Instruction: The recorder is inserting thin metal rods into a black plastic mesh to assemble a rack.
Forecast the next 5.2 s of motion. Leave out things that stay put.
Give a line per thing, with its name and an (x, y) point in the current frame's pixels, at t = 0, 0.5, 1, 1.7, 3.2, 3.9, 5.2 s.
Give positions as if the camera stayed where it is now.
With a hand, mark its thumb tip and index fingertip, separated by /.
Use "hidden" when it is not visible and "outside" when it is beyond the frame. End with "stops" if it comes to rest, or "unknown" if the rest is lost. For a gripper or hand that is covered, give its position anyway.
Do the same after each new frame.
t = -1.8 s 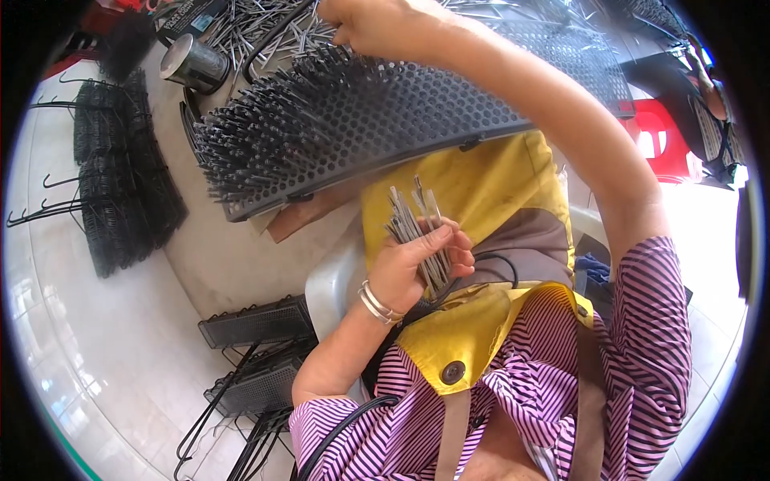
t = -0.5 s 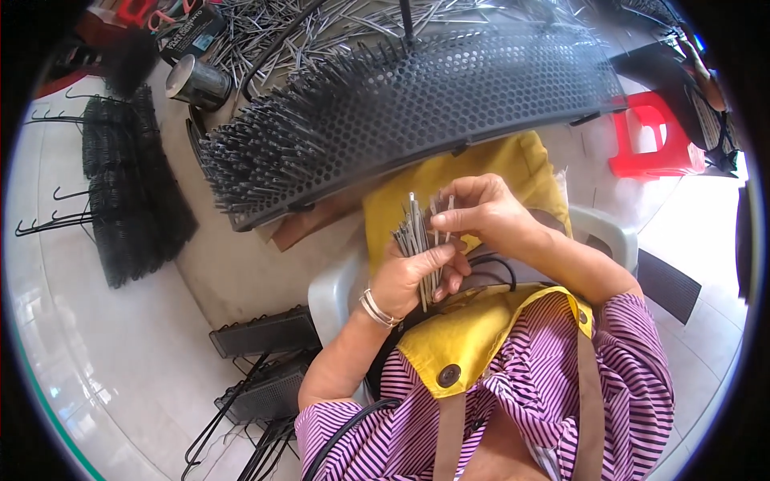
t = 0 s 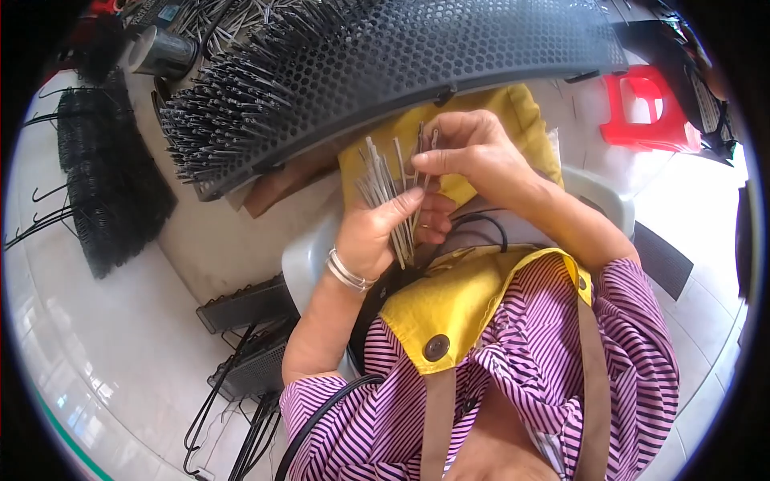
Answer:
bundle of thin metal rods: (390, 202) (392, 206) (391, 208) (396, 207) (383, 200) (370, 194) (388, 204)
small bunch of metal rods: (423, 162) outside outside outside hidden hidden hidden
small bunch of metal rods: hidden hidden hidden hidden (414, 162) (421, 121) (310, 23)
left hand: (415, 189)/(436, 184) (416, 193)/(436, 190) (412, 194)/(431, 192) (423, 195)/(437, 196) (407, 182)/(423, 172) (391, 177)/(407, 171) (405, 184)/(425, 179)
right hand: (421, 159)/(421, 158) outside outside outside (408, 142)/(407, 135) (426, 83)/(423, 84) (303, 34)/(299, 25)

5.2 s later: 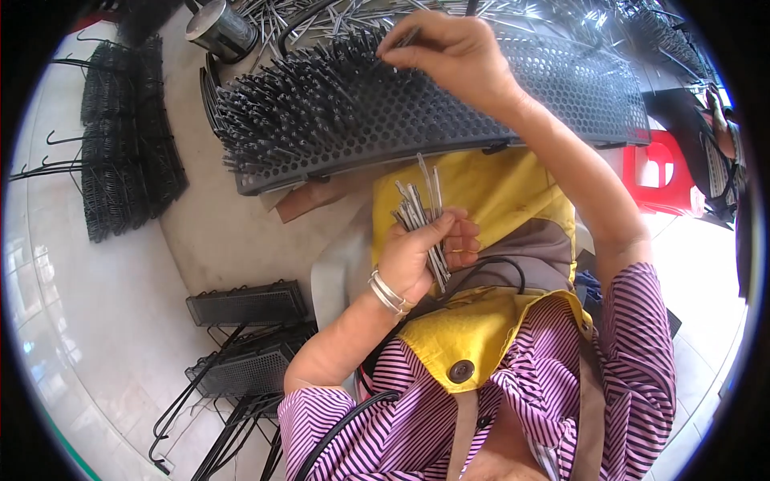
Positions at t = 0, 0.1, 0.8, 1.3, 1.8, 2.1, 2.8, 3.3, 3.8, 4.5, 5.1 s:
small bunch of metal rods: (399, 46) (392, 49) (369, 41) (355, 34) (330, 36) (323, 43) (370, 27) (370, 40) hidden hidden hidden
left hand: (445, 215)/(461, 214) (445, 215)/(462, 214) (448, 215)/(462, 214) (448, 216)/(462, 215) (449, 220)/(460, 215) (447, 220)/(459, 215) (451, 216)/(464, 214) (457, 218)/(471, 218) (461, 218)/(474, 216) (449, 211)/(468, 206) (450, 213)/(475, 213)
right hand: (391, 53)/(388, 44) (384, 61)/(384, 49) (372, 57)/(391, 45) (367, 40)/(377, 24) (361, 31)/(353, 22) (347, 49)/(338, 39) (377, 37)/(368, 10) (379, 40)/(375, 28) (379, 38)/(385, 34) (355, 37)/(361, 32) (450, 172)/(456, 182)

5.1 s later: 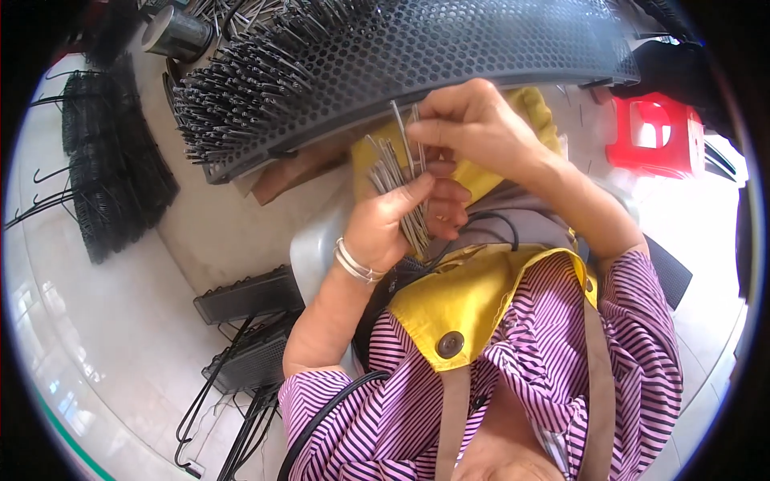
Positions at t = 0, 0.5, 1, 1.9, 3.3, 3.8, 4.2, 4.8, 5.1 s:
bundle of thin metal rods: (401, 192) (400, 195) (442, 213) (425, 192) (390, 184) (385, 178) (399, 182) (396, 191) (405, 197)
small bunch of metal rods: (411, 138) (432, 73) outside (319, 1) hidden hidden hidden hidden hidden
small bunch of metal rods: hidden hidden hidden hidden (441, 128) (399, 149) (421, 164) (455, 111) (399, 25)
left hand: (422, 172)/(451, 170) (426, 179)/(448, 175) (464, 212)/(461, 205) (439, 188)/(449, 170) (394, 161)/(415, 166) (397, 166)/(408, 154) (423, 176)/(428, 162) (411, 177)/(423, 172) (423, 179)/(437, 175)
right hand: (413, 128)/(424, 138) (436, 40)/(434, 41) outside (329, 4)/outside (452, 79)/(447, 83) (459, 235)/(432, 215) (435, 149)/(426, 138) (476, 51)/(463, 57) outside

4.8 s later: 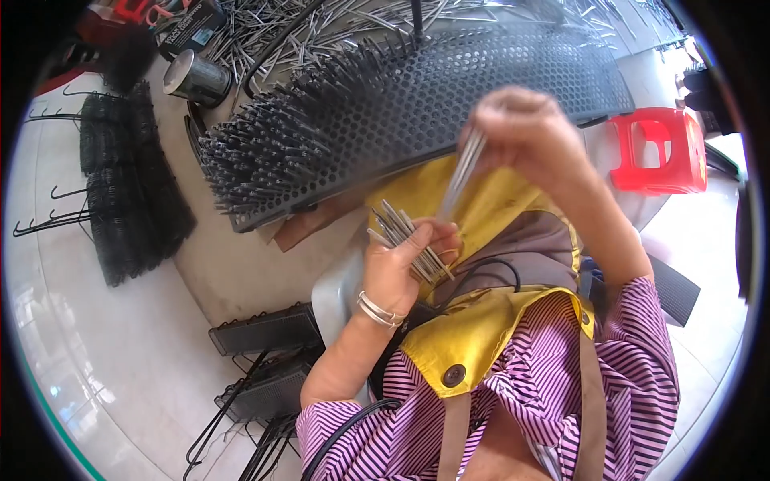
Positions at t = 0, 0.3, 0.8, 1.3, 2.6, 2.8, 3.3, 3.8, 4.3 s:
bundle of thin metal rods: (410, 240) (419, 245) (420, 244) hidden (421, 244) (423, 242) (425, 238) (439, 246) (436, 250)
small bunch of metal rods: (463, 168) (411, 84) (355, 79) (363, 90) hidden hidden hidden hidden hidden
right hand: (482, 111)/(470, 114) (444, 45)/(439, 44) (361, 74)/(364, 62) (376, 89)/(371, 82) (305, 93)/(293, 86) (307, 90)/(304, 78) (342, 108)/(344, 95) (434, 211)/(441, 222) (438, 206)/(444, 208)

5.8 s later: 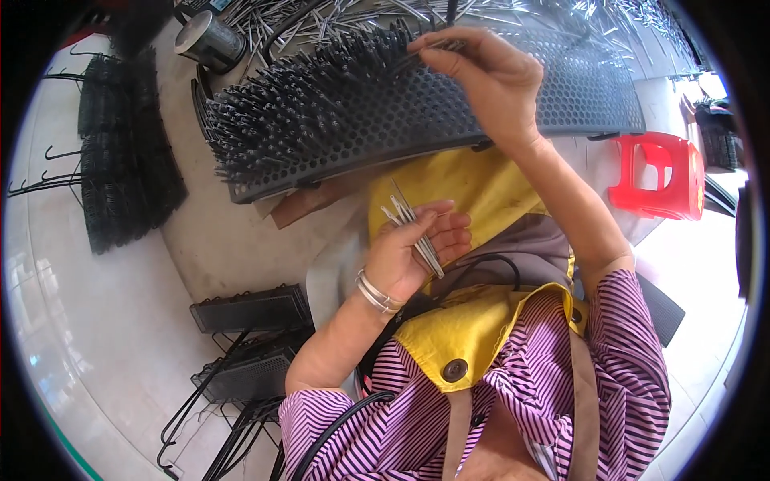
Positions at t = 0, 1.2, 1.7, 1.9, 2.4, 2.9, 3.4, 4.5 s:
bundle of thin metal rods: (414, 231) (416, 233) (417, 234) (417, 233) (417, 230) (416, 229) (415, 228) (418, 248)
small bunch of metal rods: (426, 52) (424, 46) (424, 47) (421, 52) (408, 51) (399, 48) (398, 54) hidden
right hand: (433, 52)/(432, 37) (454, 24)/(446, 19) (450, 31)/(443, 20) (442, 42)/(435, 29) (415, 56)/(408, 44) (412, 40)/(402, 30) (404, 49)/(395, 42) (385, 86)/(381, 76)

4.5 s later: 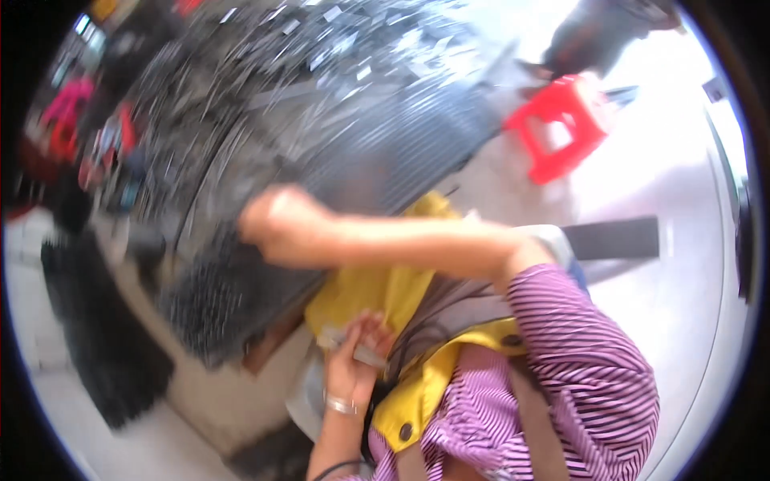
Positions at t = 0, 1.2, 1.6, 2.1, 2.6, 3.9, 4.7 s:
bundle of thin metal rods: (356, 349) (374, 353) (365, 349) (375, 351) (379, 350) hidden (357, 348)
small bunch of metal rods: hidden hidden hidden hidden hidden (378, 286) (247, 222)
left hand: (357, 329)/(368, 313) (390, 344)/(389, 313) (384, 347)/(382, 315) (367, 344)/(377, 322) (380, 342)/(390, 331) (350, 316)/(362, 304) (354, 333)/(367, 320)
right hand: (266, 240)/(259, 235) (357, 357)/(354, 348) (355, 345)/(351, 337) (356, 333)/(347, 309) (373, 332)/(373, 329) (370, 257)/(373, 260) (244, 201)/(250, 200)

